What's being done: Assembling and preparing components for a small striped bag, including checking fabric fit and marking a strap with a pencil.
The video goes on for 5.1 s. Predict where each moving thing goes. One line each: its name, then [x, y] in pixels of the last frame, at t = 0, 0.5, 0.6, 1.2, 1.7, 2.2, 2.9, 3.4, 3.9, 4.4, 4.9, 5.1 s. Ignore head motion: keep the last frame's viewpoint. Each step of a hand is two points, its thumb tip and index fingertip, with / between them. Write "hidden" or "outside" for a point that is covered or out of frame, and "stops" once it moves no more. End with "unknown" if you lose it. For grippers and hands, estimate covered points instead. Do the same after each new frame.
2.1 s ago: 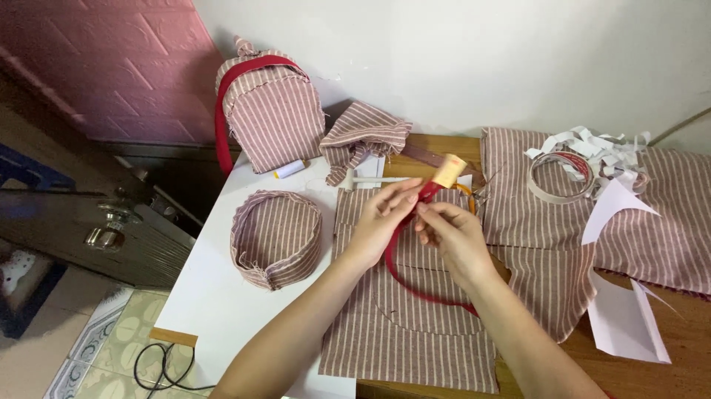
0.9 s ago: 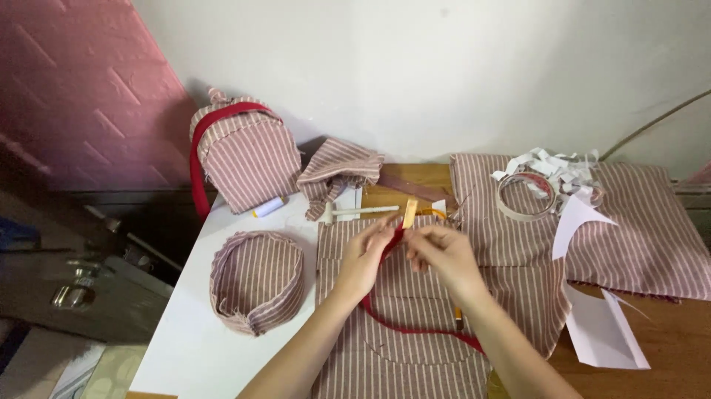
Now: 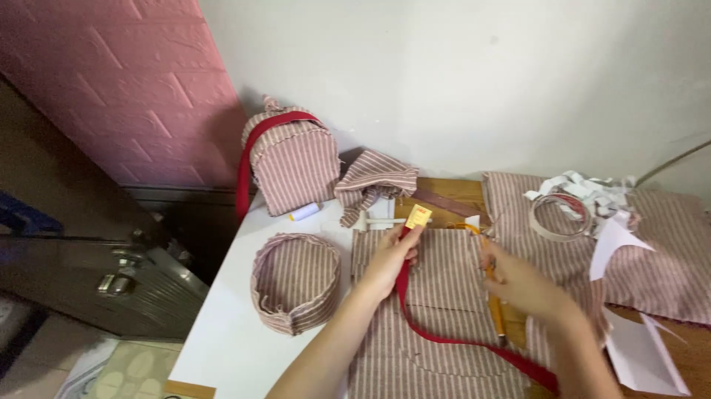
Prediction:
orange pencil: [493, 297] [514, 271] [495, 260] [476, 268] [477, 264] [473, 261] [468, 258] [468, 259] stops
right hand: [482, 290]/[482, 271] [497, 238]/[486, 239] [505, 241]/[478, 242] [456, 257]/[454, 247] [464, 257]/[451, 248] [464, 254]/[450, 246] [465, 251]/[452, 242] [465, 253]/[452, 244] stops

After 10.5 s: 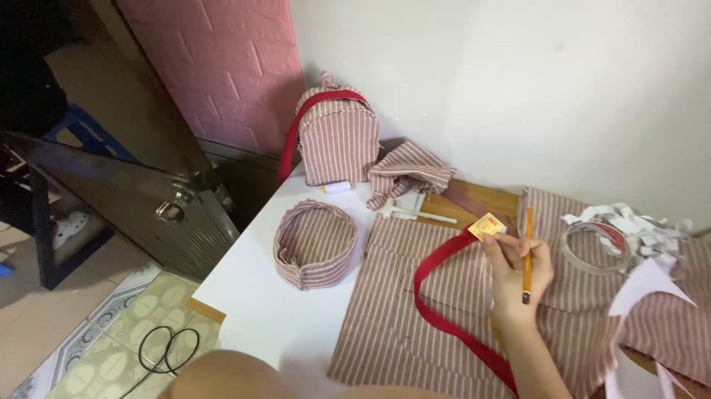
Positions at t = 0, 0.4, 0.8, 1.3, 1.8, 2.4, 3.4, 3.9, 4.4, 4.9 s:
red zipper strap with yellow tag: [424, 310] [400, 320] [403, 302] [418, 300] [432, 294] [425, 292] [419, 289] stops
orange pencil: [528, 255] [482, 255] [478, 252] [495, 250] [512, 265] [478, 255] stops
right hand: [487, 238]/[517, 253] [450, 249]/[475, 258] [446, 246]/[470, 257] [516, 263]/[486, 232] [501, 239]/[492, 251] [477, 252]/[464, 237] stops

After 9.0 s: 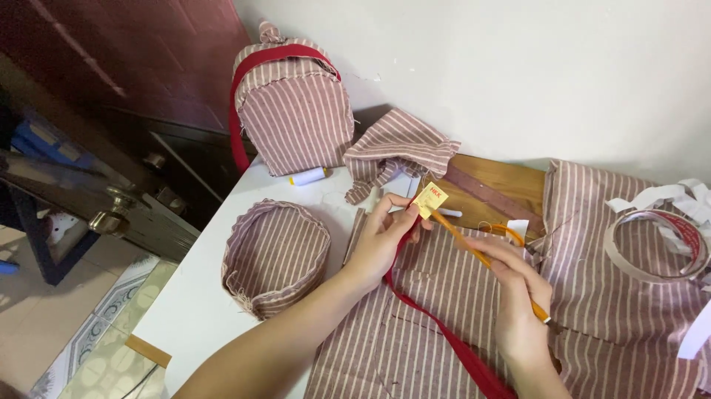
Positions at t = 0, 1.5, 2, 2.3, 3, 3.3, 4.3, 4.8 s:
orange pencil: [490, 265] [489, 268] [489, 267] [492, 266] [495, 279] [499, 286] [508, 279] [524, 254]
left hand: [415, 209]/[417, 212] [419, 213]/[420, 214] [421, 215]/[425, 213] [421, 214]/[424, 215] [420, 213]/[423, 216] [417, 212]/[421, 216] [416, 211]/[419, 211] [416, 210]/[425, 197]
right hand: [500, 262]/[467, 241] [495, 259]/[464, 246] [494, 259]/[467, 245] [499, 262]/[473, 245] [504, 269]/[474, 254] [502, 272]/[476, 255] [515, 281]/[505, 274] [563, 251]/[525, 256]

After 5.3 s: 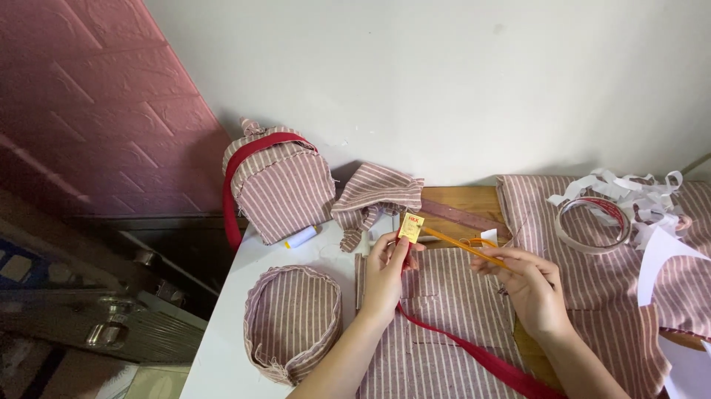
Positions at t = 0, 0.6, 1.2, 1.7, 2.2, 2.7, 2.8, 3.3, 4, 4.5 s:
orange pencil: [483, 256] [488, 262] [487, 264] [488, 259] [489, 263] [492, 263] [494, 259] [492, 262] [492, 257] [499, 253]
right hand: [507, 262]/[486, 255] [510, 262]/[484, 258] [512, 263]/[485, 259] [516, 263]/[487, 260] [516, 265]/[489, 260] [518, 264]/[490, 259] [518, 264]/[490, 259] [518, 263]/[491, 258] [518, 264]/[490, 256] [526, 264]/[498, 253]

